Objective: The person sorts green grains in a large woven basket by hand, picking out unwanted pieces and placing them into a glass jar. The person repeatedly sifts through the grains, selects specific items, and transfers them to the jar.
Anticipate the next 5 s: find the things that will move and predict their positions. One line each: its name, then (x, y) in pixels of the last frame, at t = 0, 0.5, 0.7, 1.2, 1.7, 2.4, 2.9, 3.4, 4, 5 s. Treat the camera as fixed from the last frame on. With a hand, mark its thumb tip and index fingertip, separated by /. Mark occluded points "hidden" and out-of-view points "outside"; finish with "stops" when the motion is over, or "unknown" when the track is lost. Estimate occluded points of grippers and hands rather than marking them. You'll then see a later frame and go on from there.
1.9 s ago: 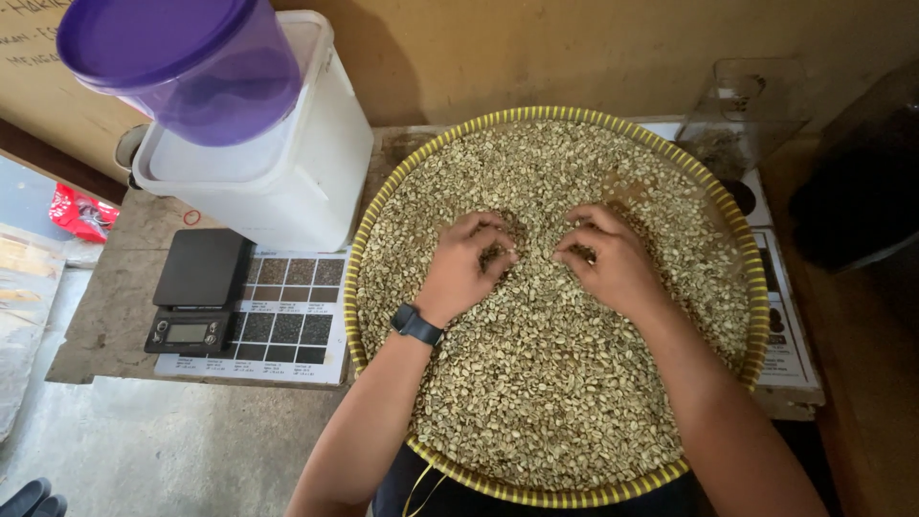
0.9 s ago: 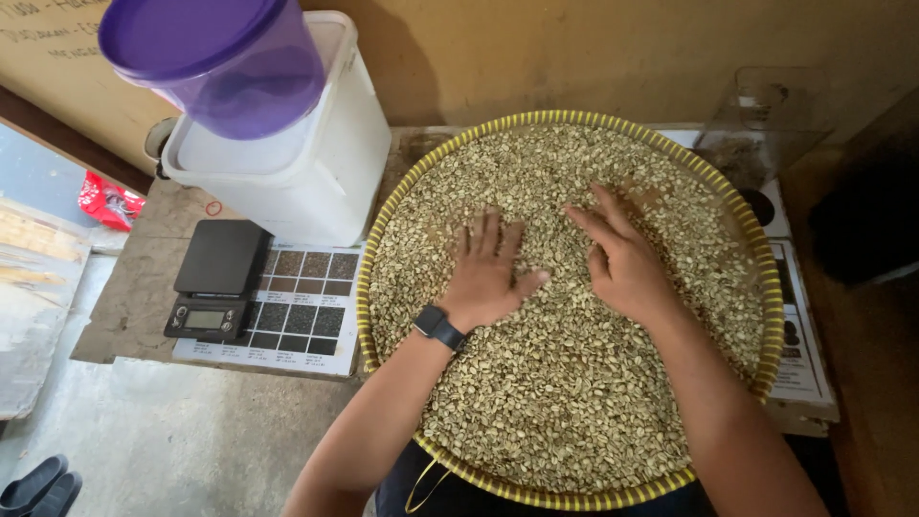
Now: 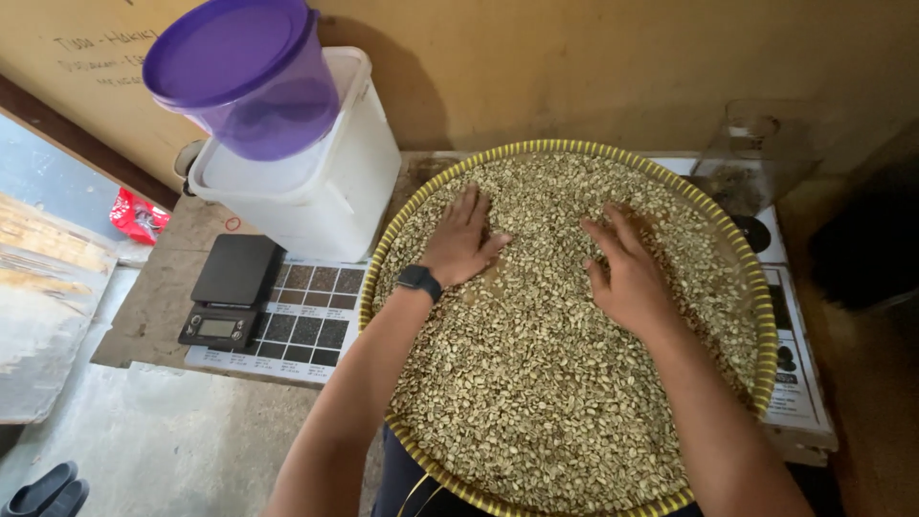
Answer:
left hand: (511, 235)/(488, 197) (603, 296)/(594, 244) (602, 360)/(598, 288) (539, 321)/(540, 299) (508, 285)/(511, 267) (545, 262)/(544, 258) (542, 278)/(540, 249) (580, 330)/(572, 267) (580, 327)/(570, 268) (596, 317)/(596, 273)
right hand: (590, 261)/(581, 221) (601, 243)/(594, 217) (598, 246)/(594, 216) (586, 254)/(590, 227) (580, 266)/(579, 256) (580, 265)/(580, 259) (583, 254)/(579, 247) (587, 273)/(584, 266) (585, 272)/(583, 270) (734, 194)/(730, 191)

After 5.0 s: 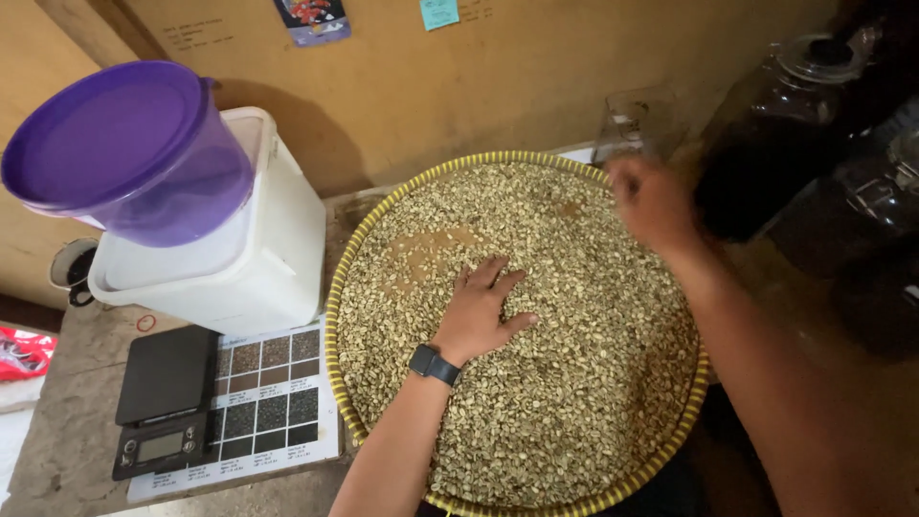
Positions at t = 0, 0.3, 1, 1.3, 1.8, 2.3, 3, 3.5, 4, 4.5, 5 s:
left hand: (536, 313)/(524, 272) (533, 313)/(522, 275) (506, 302)/(514, 294) (493, 296)/(498, 284) (480, 285)/(476, 282) (490, 293)/(486, 292) (498, 309)/(500, 301) (494, 295)/(495, 294) (493, 295)/(494, 296) (513, 304)/(510, 302) (519, 308)/(514, 290)
right hand: (616, 174)/(611, 172) (605, 254)/(597, 230) (532, 319)/(534, 276) (547, 305)/(545, 289) (564, 275)/(556, 268) (554, 273)/(555, 271) (568, 281)/(552, 278) (573, 280)/(574, 292) (561, 285)/(549, 292) (531, 306)/(523, 308) (536, 300)/(533, 297)

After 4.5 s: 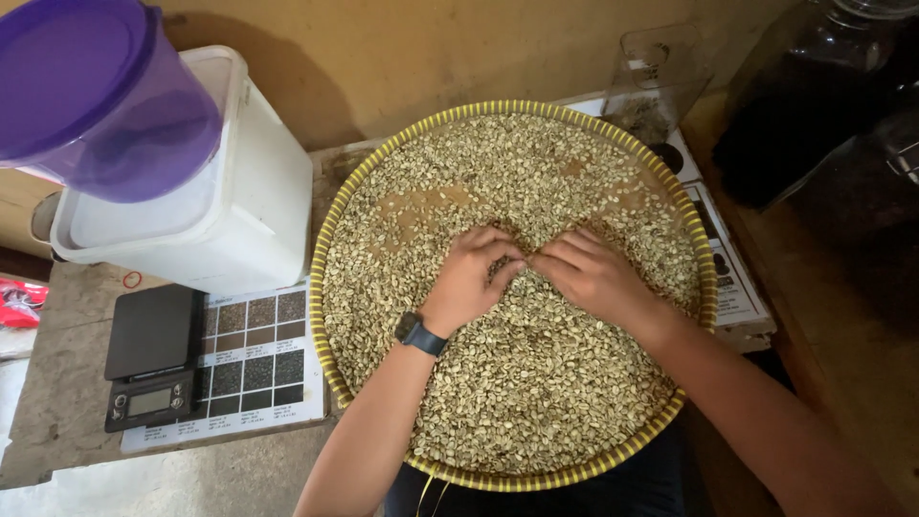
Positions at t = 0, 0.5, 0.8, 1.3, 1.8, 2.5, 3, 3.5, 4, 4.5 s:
pile of green coffee beans: (513, 292) (514, 291) (517, 295) (523, 310) stops
left hand: (523, 261)/(520, 260) (530, 266)/(524, 246) (508, 253)/(475, 215) (512, 259)/(479, 219) (508, 257)/(478, 220) (512, 263)/(484, 227) (518, 266)/(492, 233) (519, 272)/(496, 238) (522, 271)/(499, 235) (515, 275)/(490, 238)
right hand: (542, 264)/(534, 266) (547, 257)/(544, 254) (576, 238)/(576, 232) (583, 231)/(584, 230) (585, 233)/(585, 234) (595, 235)/(593, 233) (599, 241)/(599, 242) (604, 250)/(602, 249) (610, 246)/(606, 247) (618, 245)/(618, 250)

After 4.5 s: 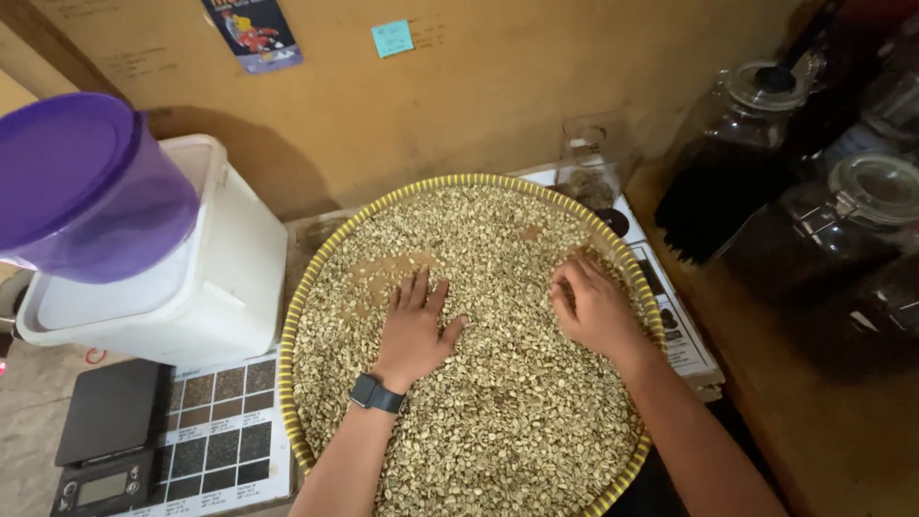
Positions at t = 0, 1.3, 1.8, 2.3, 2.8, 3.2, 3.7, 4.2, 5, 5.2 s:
small defective coffee bean: hidden hidden hidden hidden hidden hidden hidden hidden (501, 234) (543, 195)
right hand: (556, 285)/(556, 289) (614, 146)/(610, 138) (489, 243)/(494, 207) (477, 347)/(471, 298) (490, 397)/(475, 370) (500, 356)/(462, 338) (485, 280)/(482, 277) (472, 268)/(467, 266) (504, 240)/(503, 237) (545, 190)/(547, 188)

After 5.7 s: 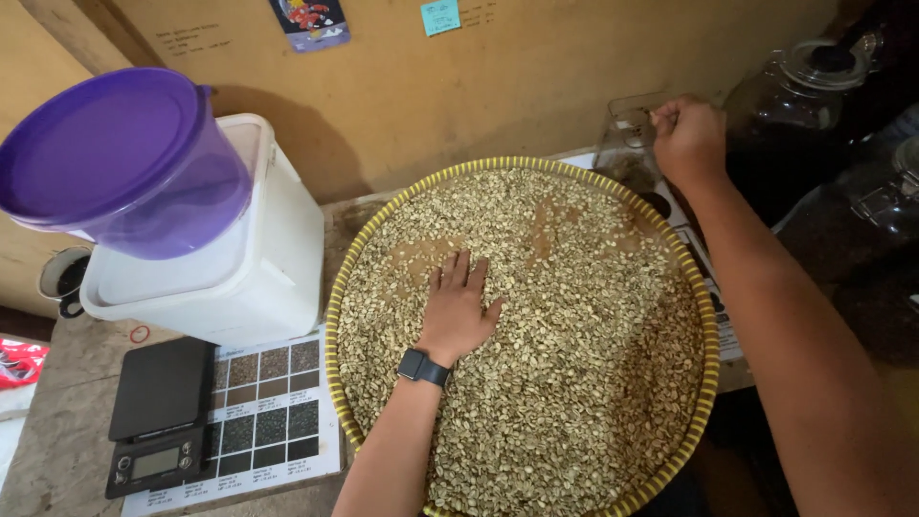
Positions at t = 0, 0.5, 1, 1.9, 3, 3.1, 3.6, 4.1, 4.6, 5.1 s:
pile of green coffee beans: (521, 340) (521, 340) (521, 340) (520, 341) (508, 337) (508, 338) (507, 337) (497, 340) stops
left hand: (502, 297)/(483, 260) (500, 297)/(483, 262) (501, 299)/(482, 262) (499, 297)/(481, 262) (481, 289)/(474, 262) (479, 288)/(474, 261) (541, 317)/(516, 272) (485, 234)/(451, 200) (548, 274)/(535, 233) (531, 314)/(528, 291)
right hand: (663, 114)/(660, 117) (653, 118)/(654, 115) (571, 211)/(540, 200) (525, 244)/(525, 243) (563, 268)/(547, 263) (563, 268)/(547, 262) (551, 270)/(537, 267) (547, 273)/(537, 272) (551, 263)/(542, 260) (558, 257)/(551, 252)

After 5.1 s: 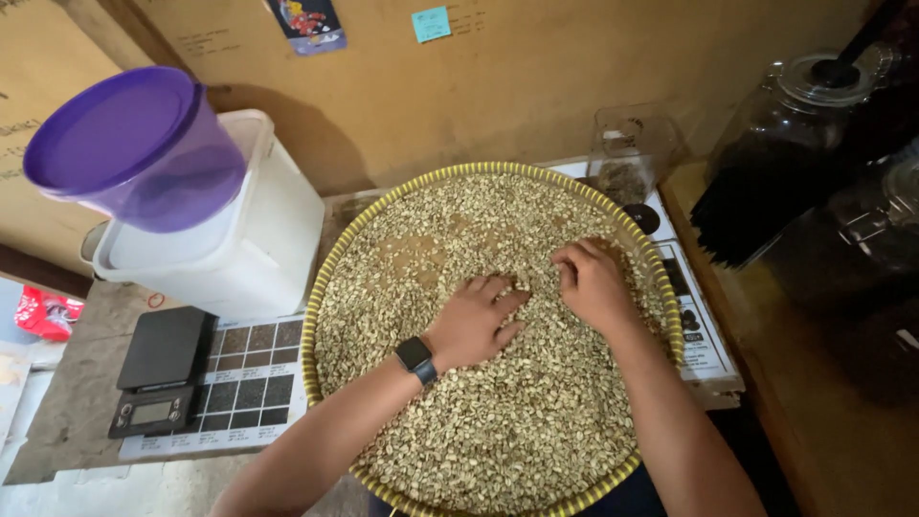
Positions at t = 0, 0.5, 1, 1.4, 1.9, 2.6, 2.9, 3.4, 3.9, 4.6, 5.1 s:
left hand: (526, 319)/(527, 296) (452, 306)/(449, 296) (469, 286)/(464, 261) (479, 283)/(461, 242) (484, 289)/(464, 244) stops
right hand: (562, 265)/(556, 260) (568, 263)/(563, 255) (558, 271)/(553, 261) (558, 280)/(535, 267) (570, 274)/(563, 257) (543, 273)/(541, 264) (540, 273)/(540, 266) (590, 215)/(595, 208) (612, 140)/(619, 133) (554, 249)/(557, 243) (649, 132)/(646, 127)

